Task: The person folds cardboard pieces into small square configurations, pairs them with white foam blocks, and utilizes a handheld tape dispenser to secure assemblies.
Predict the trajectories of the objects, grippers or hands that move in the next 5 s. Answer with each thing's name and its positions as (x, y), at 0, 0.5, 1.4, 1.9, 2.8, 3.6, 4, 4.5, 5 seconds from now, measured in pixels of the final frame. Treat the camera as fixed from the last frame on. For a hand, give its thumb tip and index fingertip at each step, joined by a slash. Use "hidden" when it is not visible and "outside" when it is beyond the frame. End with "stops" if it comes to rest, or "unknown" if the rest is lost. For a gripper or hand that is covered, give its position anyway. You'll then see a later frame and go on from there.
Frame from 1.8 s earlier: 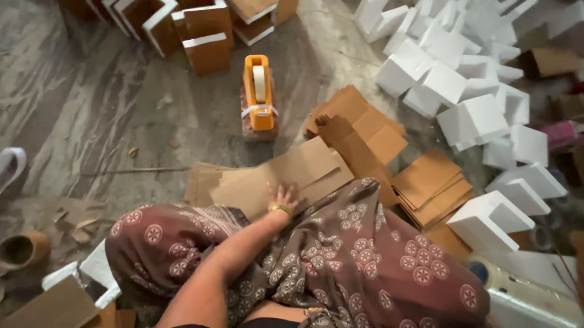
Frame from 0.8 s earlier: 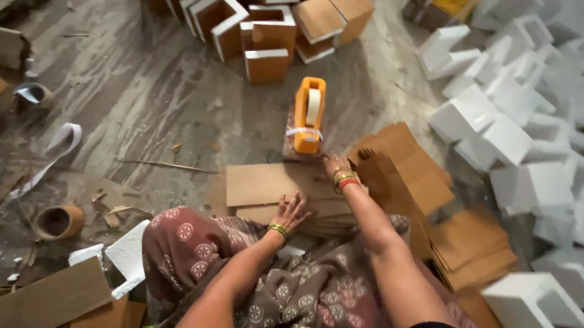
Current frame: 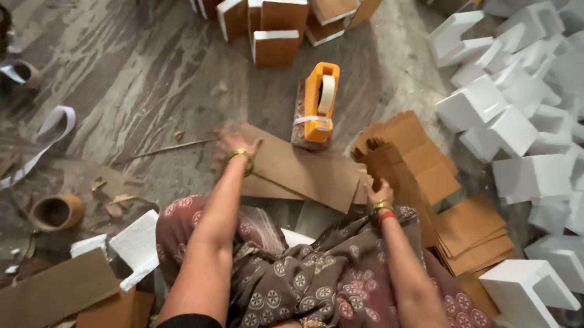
white U-shaped foam block: (525, 292) (525, 292) (525, 292) (525, 292) (525, 292) (525, 292) (531, 271) (479, 182) (344, 170)
left hand: (262, 141)/(240, 119) (252, 155)/(222, 143) (277, 190)/(276, 189) (273, 197)/(273, 189) (281, 159)/(289, 154) (286, 168)/(295, 153) (284, 186)/(289, 163) (249, 170)/(243, 162) (251, 178)/(248, 175)
right hand: (363, 181)/(384, 173) (335, 174)/(360, 163) (313, 188)/(303, 160) (317, 190)/(303, 169) (312, 184)/(306, 166) (392, 158)/(396, 145) (520, 278)/(542, 284) (507, 168)/(512, 160) (321, 167)/(332, 157)

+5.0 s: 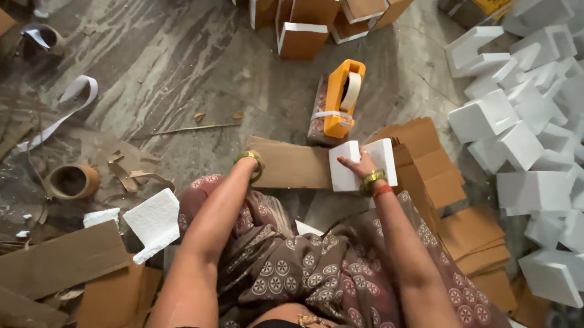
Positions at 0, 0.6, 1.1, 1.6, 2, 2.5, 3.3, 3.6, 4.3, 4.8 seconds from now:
stack of tan cardboard strips: (306, 168) (303, 166) (304, 168) (309, 169) (311, 168) (313, 168) (317, 163) stops
tan cardboard strip: (310, 167) (309, 164) (311, 164) (314, 166) (316, 166) (316, 166) (320, 163) (326, 168) stops
white U-shaped foam block: (362, 166) (331, 163) (331, 161) (329, 163) (331, 163) (330, 163) (330, 159) (323, 163) stops
left hand: (269, 164)/(265, 160) (275, 165)/(273, 162) (274, 161)/(273, 157) (263, 160)/(261, 156) (259, 162)/(257, 158) (259, 162)/(257, 157) (288, 157)/(285, 145) (302, 163)/(296, 149) (311, 161)/(293, 145) (312, 161)/(292, 147)
right hand: (341, 160)/(351, 152) (305, 153)/(313, 153) (304, 152)/(310, 154) (303, 153)/(312, 156) (306, 152)/(315, 153) (306, 152)/(316, 150) (306, 147)/(317, 148) (302, 149)/(302, 151) (371, 157)/(374, 154) (350, 169)/(362, 167)

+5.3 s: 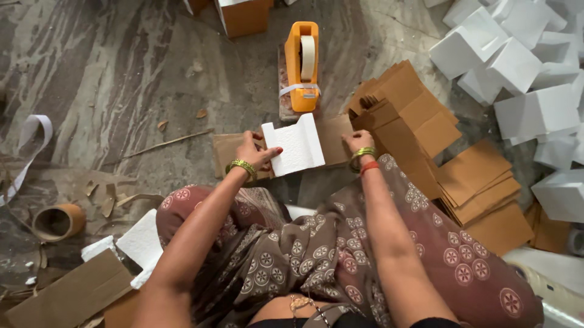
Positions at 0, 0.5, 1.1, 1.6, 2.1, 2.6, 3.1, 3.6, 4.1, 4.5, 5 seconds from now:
white U-shaped foam block: (293, 146) (293, 142) (307, 149) (307, 150) (308, 147) (307, 145) (306, 148) (306, 150) (287, 157) (288, 157) (313, 147)
creased orange-brown cardboard sheet: hidden hidden (396, 146) (396, 146) (396, 146) (401, 141) (401, 143) (415, 105) (315, 136) (314, 140) (313, 145)
left hand: (280, 149)/(258, 139) (282, 147)/(258, 136) (286, 171)/(305, 134) (287, 184)/(303, 128) (288, 180)/(303, 126) (288, 179)/(303, 126) (288, 180)/(303, 128) (288, 180)/(301, 127) (292, 180)/(291, 126) (295, 179)/(295, 123) (294, 172)/(295, 135)
right hand: (343, 134)/(355, 132) (310, 147)/(321, 122) (319, 128)/(301, 117) (374, 110)/(378, 102) (424, 157)/(427, 152) (420, 160)/(424, 155) (417, 157)/(418, 150) (426, 112)/(435, 105) (321, 142)/(327, 137) (321, 146)/(324, 143) (313, 145)/(314, 138)

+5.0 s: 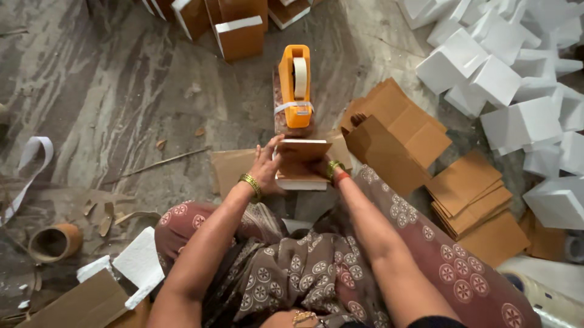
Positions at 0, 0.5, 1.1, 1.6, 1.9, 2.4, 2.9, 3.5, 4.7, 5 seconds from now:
white U-shaped foam block: (302, 165) (297, 170) (297, 174) (297, 170) (298, 169) (299, 172) (294, 174) stops
creased orange-brown cardboard sheet: (302, 163) (297, 169) (296, 173) (297, 167) (298, 166) (300, 168) (295, 168) (292, 170) stops
left hand: (284, 190)/(284, 154) (280, 199)/(275, 160) (278, 203)/(291, 158) (280, 200)/(283, 158) (282, 198)/(286, 155) (292, 156)/(284, 155) (287, 159)/(286, 155) (287, 153)/(285, 151) (285, 156)/(291, 141) (288, 158)/(289, 144)
right hand: (303, 163)/(303, 156) (307, 170)/(308, 165) (306, 174)/(311, 171) (280, 188)/(285, 187) (280, 185)/(280, 184) (288, 186)/(280, 184) (283, 189)/(278, 187) (292, 186)/(296, 187) (330, 151)/(331, 153) (305, 154)/(303, 143)

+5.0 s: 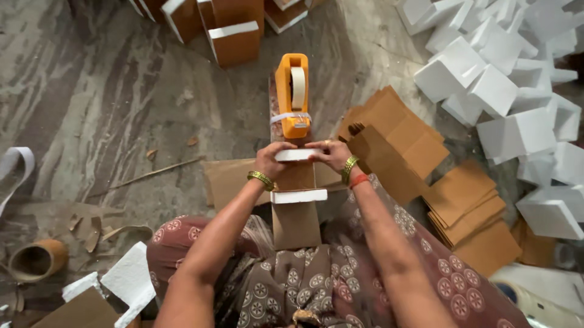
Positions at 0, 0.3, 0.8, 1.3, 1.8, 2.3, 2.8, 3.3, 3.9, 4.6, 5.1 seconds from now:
tan cardboard strip: (296, 212) (296, 209) (294, 212) (293, 214) (295, 212) (296, 212) (297, 215) (296, 221) (301, 218) (302, 218) (306, 219)
white U-shaped foam block: (298, 176) (298, 172) (297, 177) (297, 178) (298, 175) (299, 176) (298, 179) (302, 186) (310, 180) stops
creased orange-brown cardboard sheet: (296, 176) (295, 172) (294, 178) (292, 179) (294, 176) (296, 176) (295, 180) (300, 186) (305, 181) (304, 180) (309, 183)
left hand: (293, 161)/(294, 147) (294, 156)/(292, 144) (291, 165)/(295, 146) (290, 163)/(294, 147) (293, 162)/(296, 147) (289, 162)/(296, 147) (292, 168)/(297, 151) (294, 171)/(294, 158) (298, 169)/(303, 153) (303, 168)/(303, 154) (293, 170)/(299, 158)
right hand: (310, 157)/(308, 145) (309, 158)/(305, 141) (314, 133)/(311, 131) (305, 116)/(306, 120) (309, 173)/(310, 174) (327, 150)/(327, 149) (305, 141)/(306, 143) (315, 138)/(322, 134) (303, 165)/(302, 171) (306, 176)/(305, 171) (301, 135)/(304, 142)

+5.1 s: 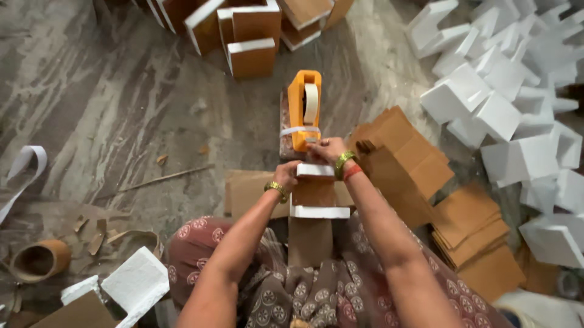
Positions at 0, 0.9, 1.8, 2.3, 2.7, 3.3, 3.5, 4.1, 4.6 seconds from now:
tan cardboard strip: (310, 228) (313, 227) (304, 216) (312, 211) (318, 197) (308, 200) (309, 198) (302, 192) (299, 189)
white U-shaped foam block: (318, 191) (321, 191) (321, 182) (318, 179) (320, 181) (310, 194) (310, 191) (303, 188) (299, 186)
creased orange-brown cardboard sheet: (314, 192) (317, 191) (321, 179) (319, 177) (320, 184) (307, 195) (308, 192) (302, 188) (298, 186)
left hand: (299, 179)/(306, 167) (301, 175)/(306, 169) (288, 184)/(287, 192) (306, 187)/(292, 182) (306, 184)/(288, 157) (300, 186)/(314, 168) (296, 182)/(295, 156) (288, 177)/(290, 163) (288, 171)/(299, 155)
right hand: (309, 145)/(311, 152) (327, 172)/(327, 161) (340, 166)/(338, 159) (342, 164)/(343, 159) (326, 195)/(342, 187) (314, 177)/(315, 166) (314, 178)/(313, 164) (311, 173)/(312, 162) (308, 170)/(312, 162)

